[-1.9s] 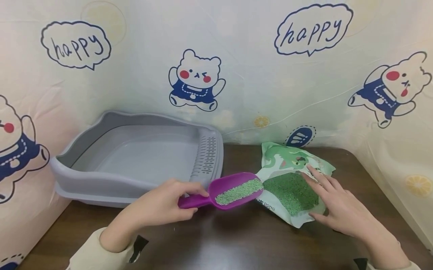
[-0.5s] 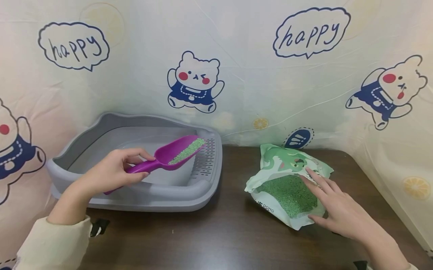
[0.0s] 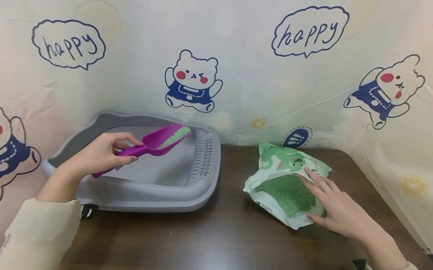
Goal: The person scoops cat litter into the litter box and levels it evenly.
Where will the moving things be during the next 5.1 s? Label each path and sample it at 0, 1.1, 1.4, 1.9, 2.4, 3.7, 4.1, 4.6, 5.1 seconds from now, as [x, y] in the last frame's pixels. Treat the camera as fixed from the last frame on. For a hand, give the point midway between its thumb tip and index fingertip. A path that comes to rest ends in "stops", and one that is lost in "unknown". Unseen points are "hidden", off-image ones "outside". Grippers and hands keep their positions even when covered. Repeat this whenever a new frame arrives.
purple plastic scoop: [157, 143] [149, 145] [149, 148] [145, 153] [143, 156] [136, 157] [138, 156] [145, 149] [163, 146]
left hand: [132, 155] [128, 154] [130, 156] [127, 158] [125, 159] [120, 157] [120, 157] [123, 153] [136, 155]

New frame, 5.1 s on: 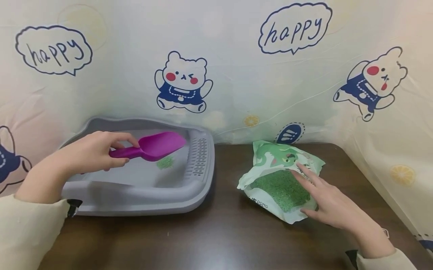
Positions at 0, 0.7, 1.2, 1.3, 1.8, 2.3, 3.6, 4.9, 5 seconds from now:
purple plastic scoop: [154, 148] [179, 151] [191, 158] [194, 160] [209, 168] [227, 180] [261, 196] stops
left hand: [127, 158] [149, 167] [160, 173] [162, 175] [176, 183] [194, 193] [235, 203] stops

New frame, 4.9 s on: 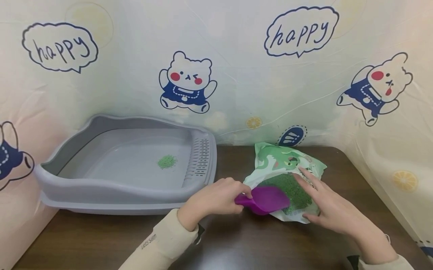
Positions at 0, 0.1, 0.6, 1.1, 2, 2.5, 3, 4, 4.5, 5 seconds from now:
purple plastic scoop: [264, 200] [264, 200] [265, 199] [268, 196] [273, 192] [277, 189] [275, 189] [269, 191] stops
left hand: [240, 204] [240, 204] [241, 203] [245, 200] [253, 198] [259, 196] [259, 196] [248, 198] [243, 201] [240, 204]

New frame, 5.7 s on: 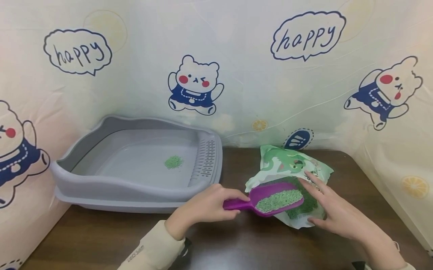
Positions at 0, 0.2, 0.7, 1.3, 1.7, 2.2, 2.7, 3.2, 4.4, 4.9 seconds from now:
purple plastic scoop: [269, 200] [266, 201] [256, 203] [237, 199] [226, 193] [209, 185] [198, 175] [185, 167] [164, 156] [159, 148]
left hand: [238, 208] [235, 209] [224, 211] [206, 210] [196, 207] [179, 201] [167, 194] [155, 186] [136, 173] [131, 163]

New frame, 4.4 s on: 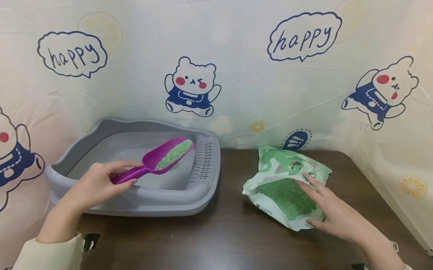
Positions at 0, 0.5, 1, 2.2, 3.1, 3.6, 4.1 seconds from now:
purple plastic scoop: [161, 158] [155, 150] [149, 148] [147, 153] stops
left hand: [133, 176] [128, 167] [124, 163] [124, 163] [127, 163] [130, 159] [130, 158]

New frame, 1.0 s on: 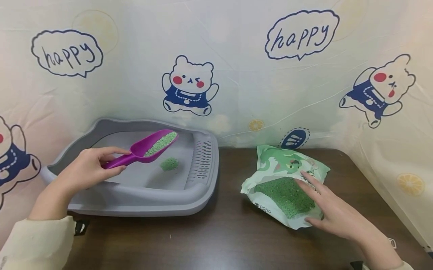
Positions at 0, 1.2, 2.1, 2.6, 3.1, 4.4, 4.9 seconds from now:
left hand: [121, 163] [121, 163] [124, 163] [128, 159] [127, 159] [126, 156] [125, 154]

